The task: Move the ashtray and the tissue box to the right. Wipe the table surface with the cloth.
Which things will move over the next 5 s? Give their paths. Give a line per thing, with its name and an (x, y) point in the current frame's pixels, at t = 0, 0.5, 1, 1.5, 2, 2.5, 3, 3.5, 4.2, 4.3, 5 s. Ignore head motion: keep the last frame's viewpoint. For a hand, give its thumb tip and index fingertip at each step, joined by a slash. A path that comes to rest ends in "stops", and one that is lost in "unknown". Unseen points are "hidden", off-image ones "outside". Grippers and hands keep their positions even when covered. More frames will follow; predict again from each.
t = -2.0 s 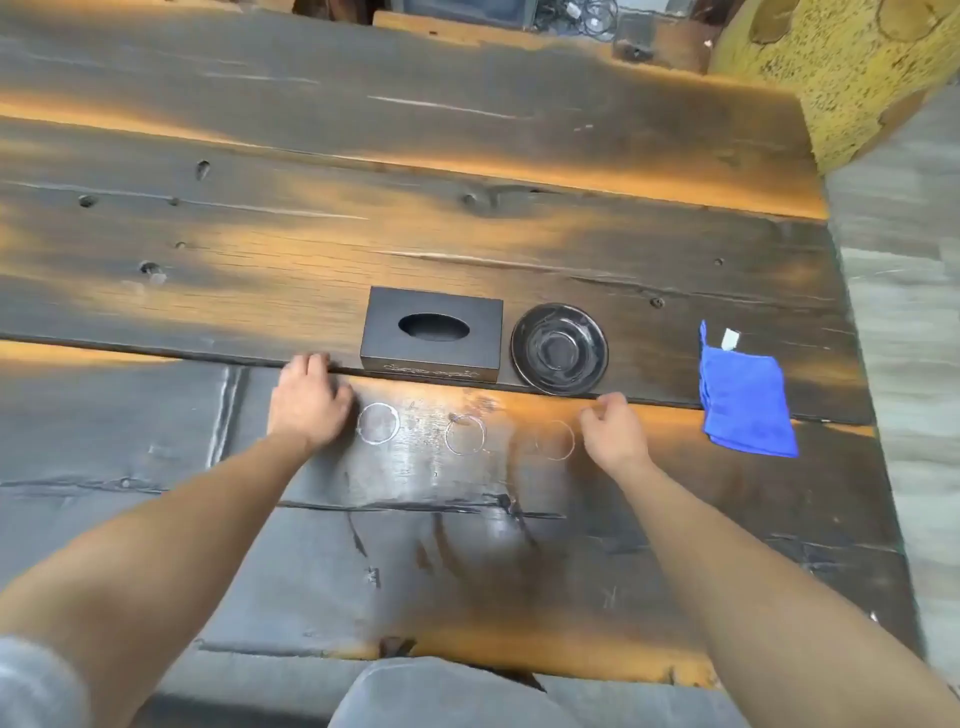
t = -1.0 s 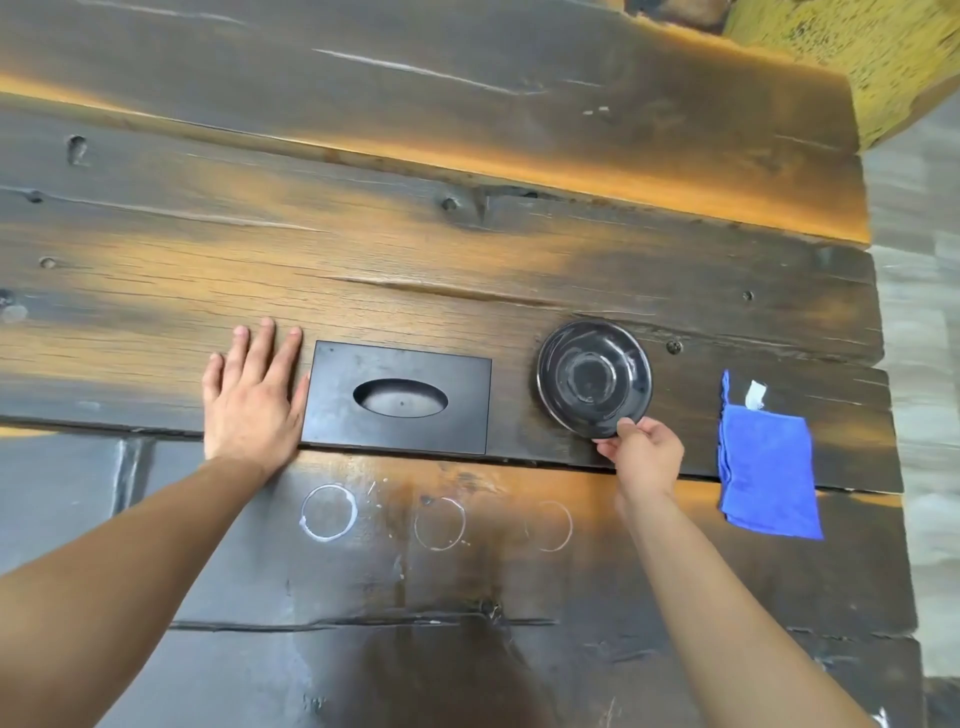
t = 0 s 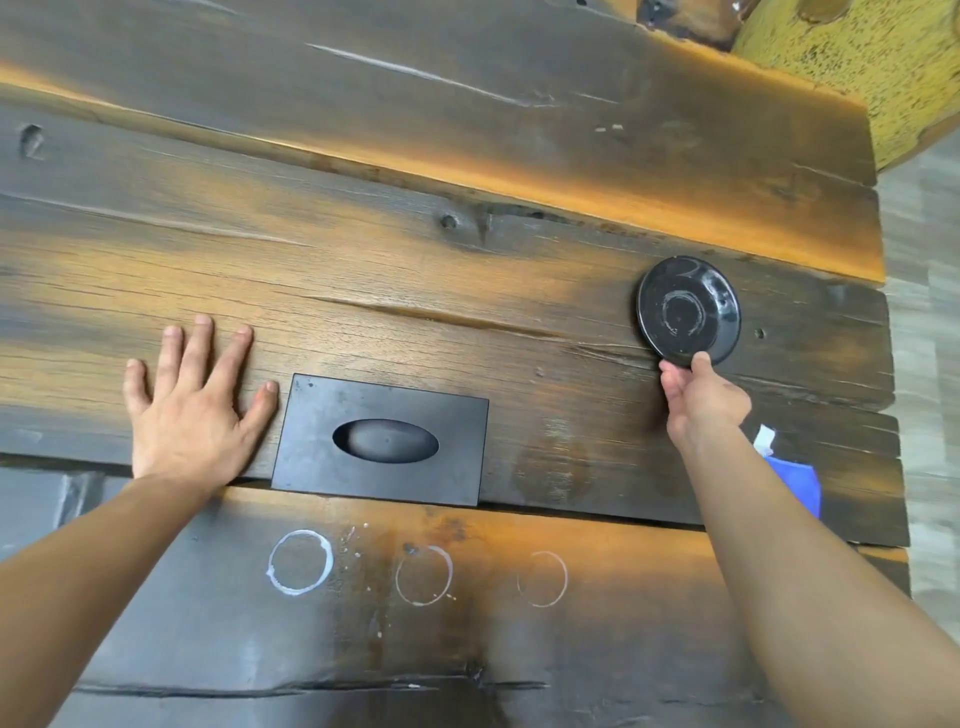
black tissue box: (382, 440) (385, 439) (432, 418) (552, 275) (556, 269) (555, 297) stops
blue cloth with white tag: (797, 485) (797, 485) (797, 485) (797, 485) (797, 485) (774, 515) (769, 505) (711, 539) (536, 535) (526, 561) outside
left hand: (266, 383)/(236, 332) (264, 383)/(235, 332) (263, 385)/(234, 335) (264, 384)/(233, 335) (265, 384)/(235, 336) (207, 511)/(193, 479) (348, 706)/(288, 648) (346, 707)/(289, 649) (343, 706)/(287, 650) (343, 707)/(287, 649) (262, 710)/(236, 641)
right hand: (698, 359)/(695, 368) (432, 428)/(466, 428) (475, 414)/(504, 427) (589, 273)/(604, 284) (621, 266)/(652, 273) (747, 498)/(777, 476) (746, 505)/(770, 486) (729, 559)/(706, 562) (508, 580)/(508, 524) (499, 612)/(498, 554) outside

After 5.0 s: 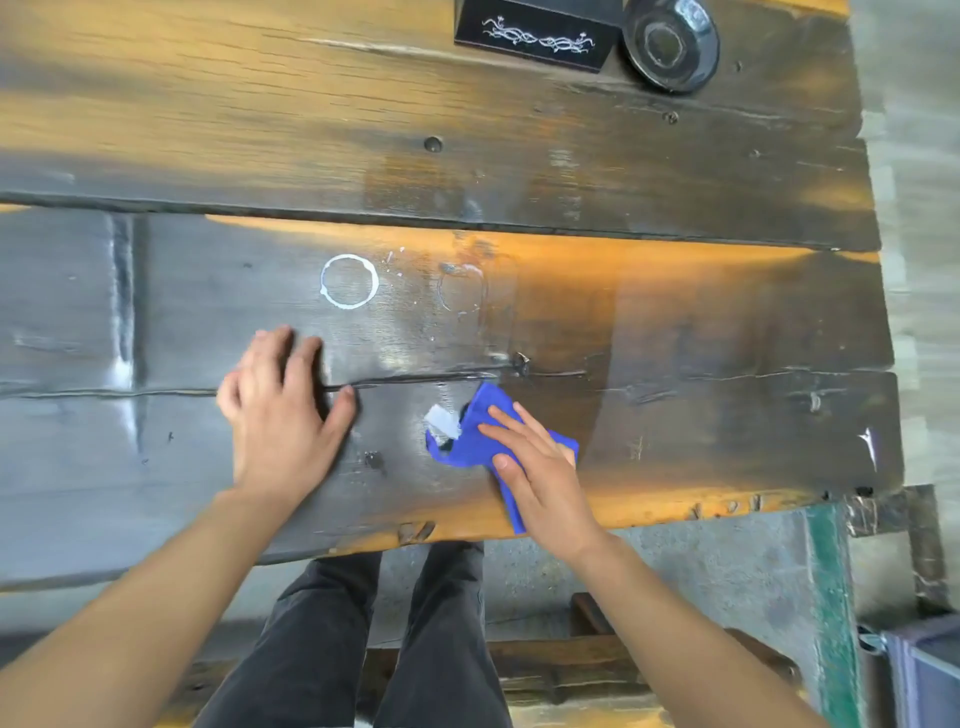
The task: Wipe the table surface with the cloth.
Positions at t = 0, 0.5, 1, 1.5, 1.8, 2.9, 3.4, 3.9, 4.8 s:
blue cloth with white tag: (499, 446) (434, 173) (362, 236) (386, 392) (379, 460) (217, 190) (237, 330) (304, 465) (512, 372)
left hand: (345, 387)/(307, 345) (304, 370)/(234, 317) (304, 372)/(233, 317) (302, 373)/(234, 318) (303, 371)/(236, 318) (242, 380)/(223, 324) (242, 381)/(224, 325) (241, 380)/(221, 323) (342, 399)/(319, 345)
right hand: (500, 452)/(483, 426) (485, 199)/(480, 176) (398, 295)/(386, 254) (403, 429)/(385, 387) (396, 486)/(378, 455) (310, 241)/(300, 198) (332, 388)/(307, 347) (340, 495)/(315, 457) (492, 363)/(495, 326)

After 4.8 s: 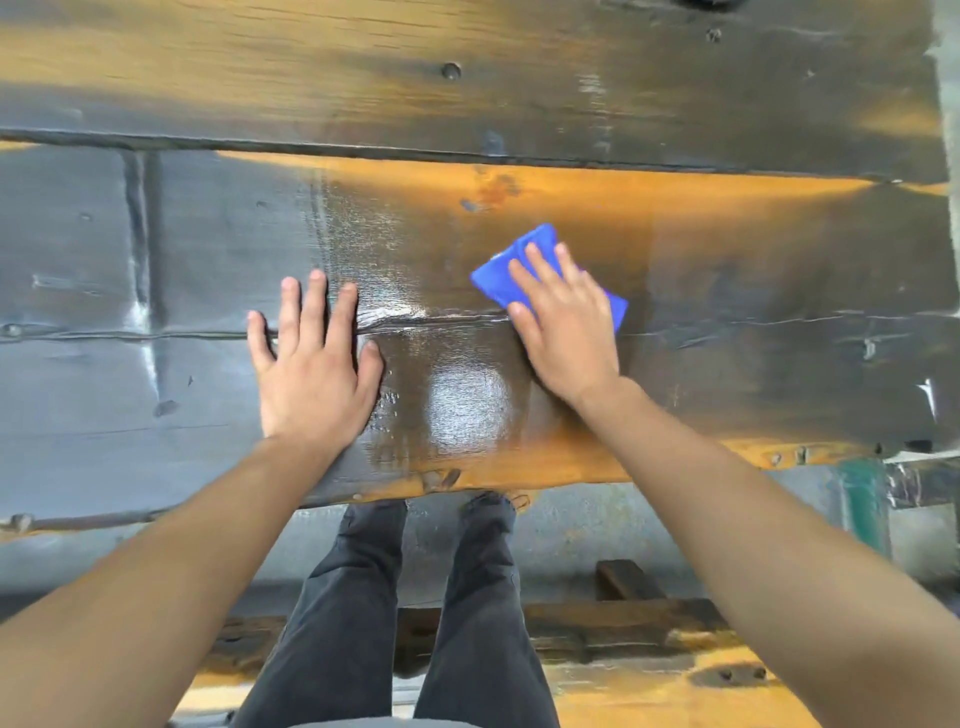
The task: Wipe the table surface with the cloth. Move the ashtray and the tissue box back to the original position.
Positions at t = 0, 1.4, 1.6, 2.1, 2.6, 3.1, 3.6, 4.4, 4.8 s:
round black ashtray: outside outside outside outside outside outside (589, 90) (592, 82) (592, 82)
blue cloth with white tag: (546, 284) (782, 200) (835, 143) (830, 130) stops
left hand: (363, 342)/(337, 287) (430, 285)/(400, 233) (472, 202)/(440, 149) (504, 146)/(460, 98) (503, 152)/(459, 99) (506, 146)/(462, 96) (428, 169)/(382, 110) (413, 171)/(363, 115) (413, 173)/(362, 118)
right hand: (518, 305)/(520, 267) (766, 208)/(770, 185) (806, 154)/(816, 135) (796, 70)/(823, 45) (743, 0)/outside (735, 68)/(749, 53) (634, 143)/(630, 135) outside outside

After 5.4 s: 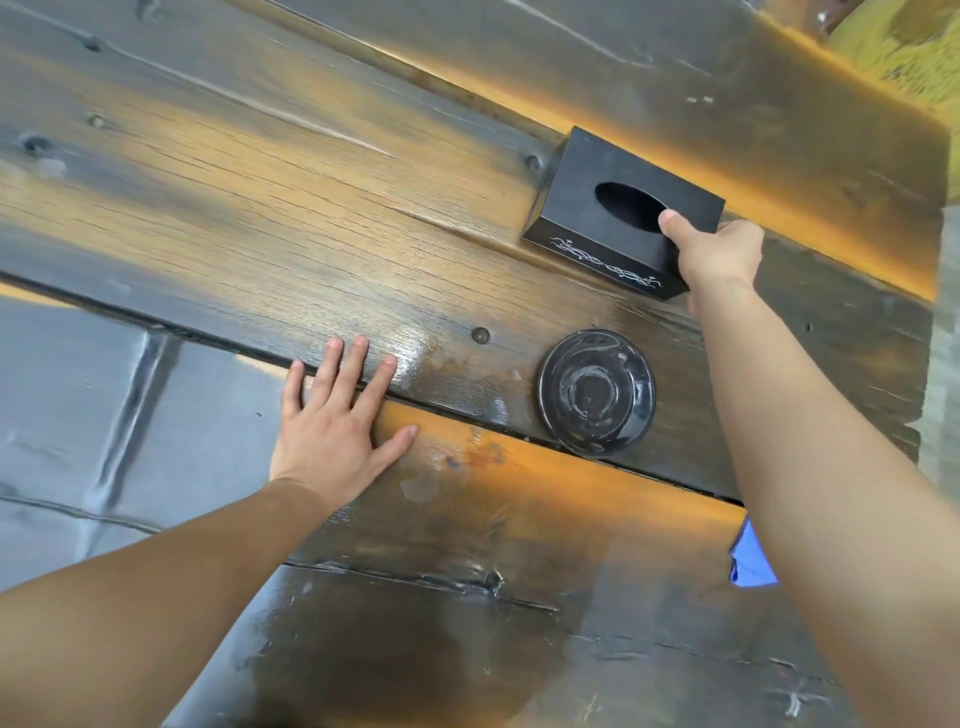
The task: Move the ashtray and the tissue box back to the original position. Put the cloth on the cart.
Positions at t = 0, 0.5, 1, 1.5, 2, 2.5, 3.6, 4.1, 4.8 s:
black tissue box: (624, 213) (460, 292) (430, 323) (423, 318) (423, 318) (423, 318) (423, 318) hidden hidden
blue cloth with white tag: (753, 558) (753, 558) (753, 558) (753, 558) (810, 535) (790, 527) outside outside outside
left hand: (410, 422)/(385, 354) (338, 435)/(270, 374) (338, 450)/(276, 384) (341, 457)/(292, 395) (643, 597)/(632, 520) (662, 586)/(643, 513) outside outside outside
right hand: (663, 209)/(694, 237) (498, 290)/(523, 320) (468, 326)/(497, 358) (514, 381)/(554, 373) (746, 531)/(783, 508) (761, 510)/(780, 483) outside outside outside

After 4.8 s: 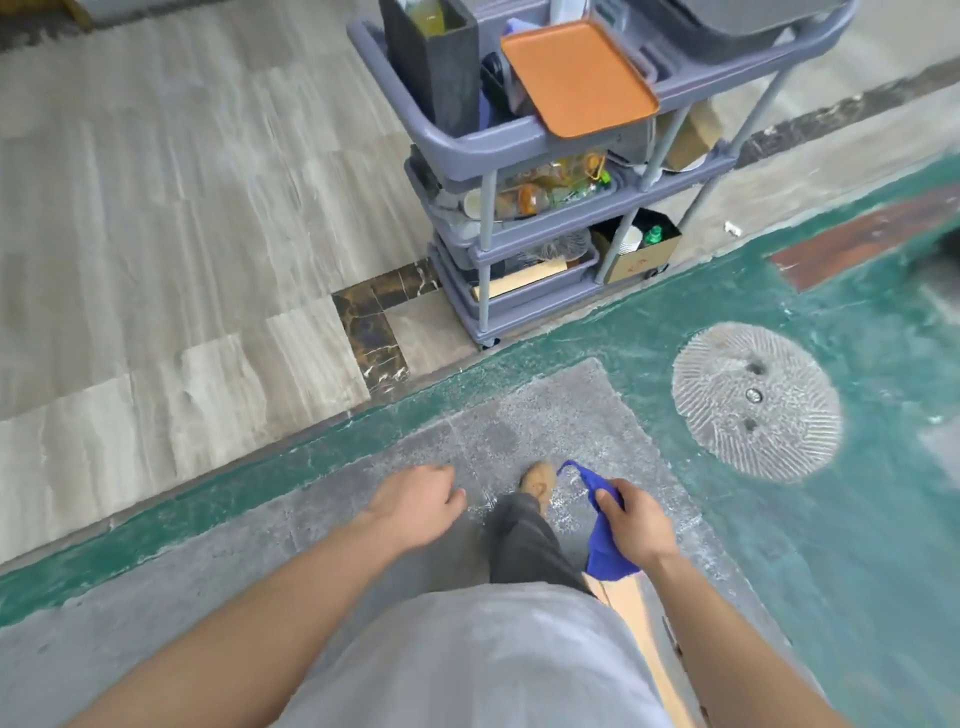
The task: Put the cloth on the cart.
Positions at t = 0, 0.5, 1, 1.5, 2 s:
blue cloth with white tag: (606, 528) (695, 353) (662, 192) outside (578, 29)
left hand: (459, 488)/(442, 498) (571, 313)/(555, 324) (555, 201)/(543, 215) (527, 116)/(507, 124) (528, 129)/(506, 135)
right hand: (601, 494)/(600, 500) (673, 347)/(676, 358) (644, 201)/(636, 209) (618, 23)/(607, 26) (559, 60)/(562, 45)

